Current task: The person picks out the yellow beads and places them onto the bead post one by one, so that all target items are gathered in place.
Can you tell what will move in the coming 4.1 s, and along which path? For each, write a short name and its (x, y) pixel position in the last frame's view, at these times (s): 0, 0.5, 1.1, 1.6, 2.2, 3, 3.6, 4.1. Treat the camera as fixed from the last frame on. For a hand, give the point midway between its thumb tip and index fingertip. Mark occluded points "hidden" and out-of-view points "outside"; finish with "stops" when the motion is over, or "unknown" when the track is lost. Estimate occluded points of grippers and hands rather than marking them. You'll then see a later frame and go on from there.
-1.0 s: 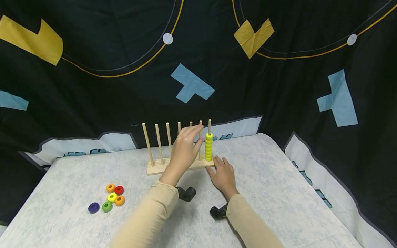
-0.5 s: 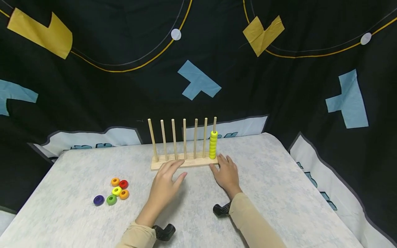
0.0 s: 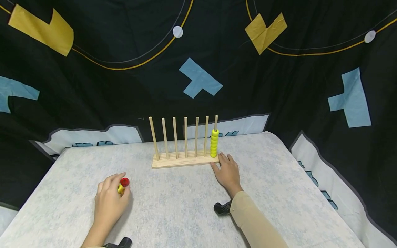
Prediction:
yellow bead: (120, 189) (120, 189) (119, 188) (125, 182) (151, 166) (182, 149) (208, 131) (215, 124)
left hand: (124, 179) (113, 187) (117, 186) (124, 180) (148, 165) (180, 148) (204, 132) (211, 122)

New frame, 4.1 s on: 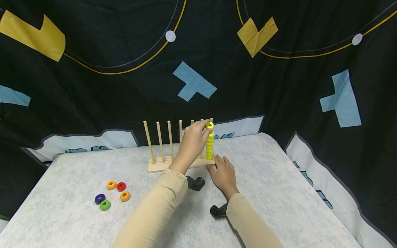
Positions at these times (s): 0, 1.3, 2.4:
yellow bead: (210, 126) (213, 119) (211, 130)

